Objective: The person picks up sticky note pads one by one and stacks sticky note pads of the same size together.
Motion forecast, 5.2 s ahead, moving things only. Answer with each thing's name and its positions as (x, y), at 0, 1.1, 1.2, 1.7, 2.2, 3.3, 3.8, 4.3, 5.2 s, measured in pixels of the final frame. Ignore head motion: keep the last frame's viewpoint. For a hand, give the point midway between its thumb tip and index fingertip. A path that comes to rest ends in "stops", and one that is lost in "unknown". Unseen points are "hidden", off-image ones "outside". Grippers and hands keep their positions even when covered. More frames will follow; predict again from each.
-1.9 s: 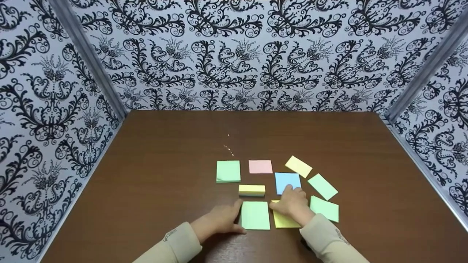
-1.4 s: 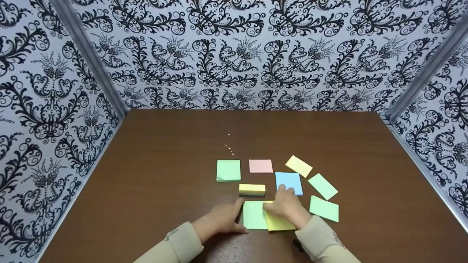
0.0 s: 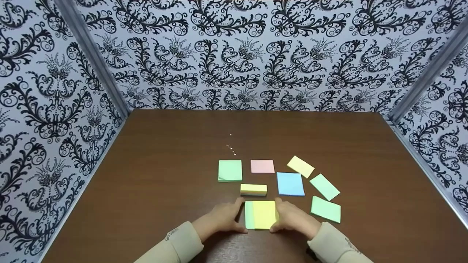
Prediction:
right hand: (274, 218) (267, 216) (267, 217) (266, 217) (266, 218) (265, 216) (265, 215) (288, 195) (289, 192)

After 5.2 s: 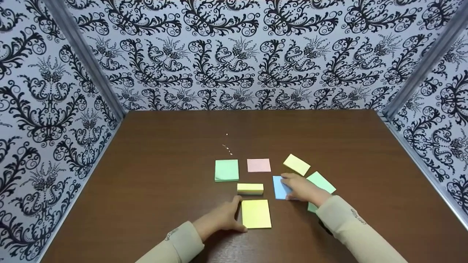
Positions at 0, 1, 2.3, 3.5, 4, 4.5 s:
blue square sticky note pad: (286, 188) (288, 206) (284, 207) (270, 212) (268, 213) (260, 213)
right hand: (285, 190) (282, 196) (279, 194) (271, 206) (273, 211) (267, 210)

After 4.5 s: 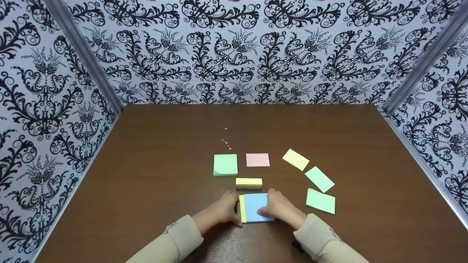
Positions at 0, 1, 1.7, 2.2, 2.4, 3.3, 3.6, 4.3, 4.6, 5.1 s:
left hand: (243, 216) (242, 217) (243, 218) (243, 217) (243, 223) (241, 226) (241, 225) (218, 218) (216, 173) (231, 172)
right hand: (265, 205) (263, 203) (266, 203) (266, 203) (265, 208) (265, 208) (266, 207) (269, 205) (277, 199) (278, 198)

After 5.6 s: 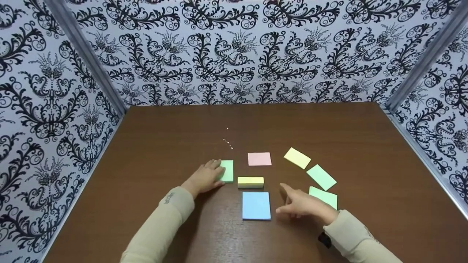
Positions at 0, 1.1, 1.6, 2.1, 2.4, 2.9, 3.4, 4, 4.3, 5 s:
green square sticky note pad: (222, 171) (223, 205) (224, 205) (224, 206) (238, 210) (255, 210) (255, 209) (255, 210) (255, 209) (257, 205)
left hand: (226, 177) (223, 201) (230, 196) (230, 196) (243, 198) (260, 201) (255, 204) (246, 214) (245, 213) (250, 221)
right hand: (280, 198) (281, 200) (281, 200) (282, 201) (280, 202) (273, 209) (273, 211) (272, 201) stops

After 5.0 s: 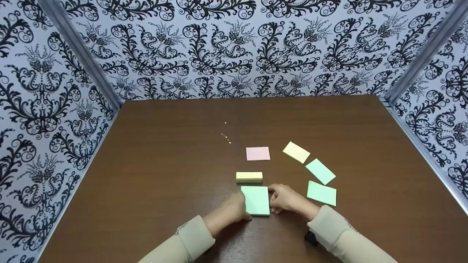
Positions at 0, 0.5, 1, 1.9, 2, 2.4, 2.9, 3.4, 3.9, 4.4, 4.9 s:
green rectangular sticky note pad: (322, 193) (322, 193) (322, 193) (322, 193) (322, 193) (321, 194) (308, 199) (290, 194) (289, 194) (286, 191) (283, 184)
left hand: (249, 217) (245, 204) (245, 204) (231, 200) (230, 198) (230, 196) (236, 202) (244, 202) (263, 201) (270, 199) (276, 196)
right hand: (272, 197) (272, 196) (271, 195) (315, 187) (324, 193) (329, 198) (314, 202) (293, 185) (293, 199) (290, 195) (287, 189)

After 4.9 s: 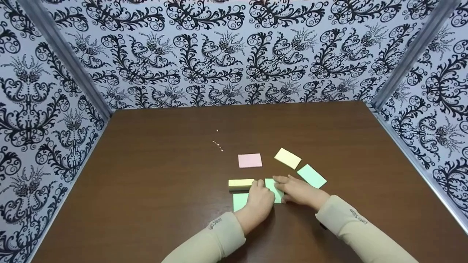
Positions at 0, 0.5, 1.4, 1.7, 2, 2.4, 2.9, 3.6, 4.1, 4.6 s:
green rectangular sticky note pad: (312, 177) (312, 177) (310, 178) (308, 183) (305, 188) (306, 187) (303, 190) stops
right hand: (279, 195) (279, 194) (314, 185) (311, 190) (309, 193) (314, 197) (311, 194) (302, 192) (298, 196) (301, 191)

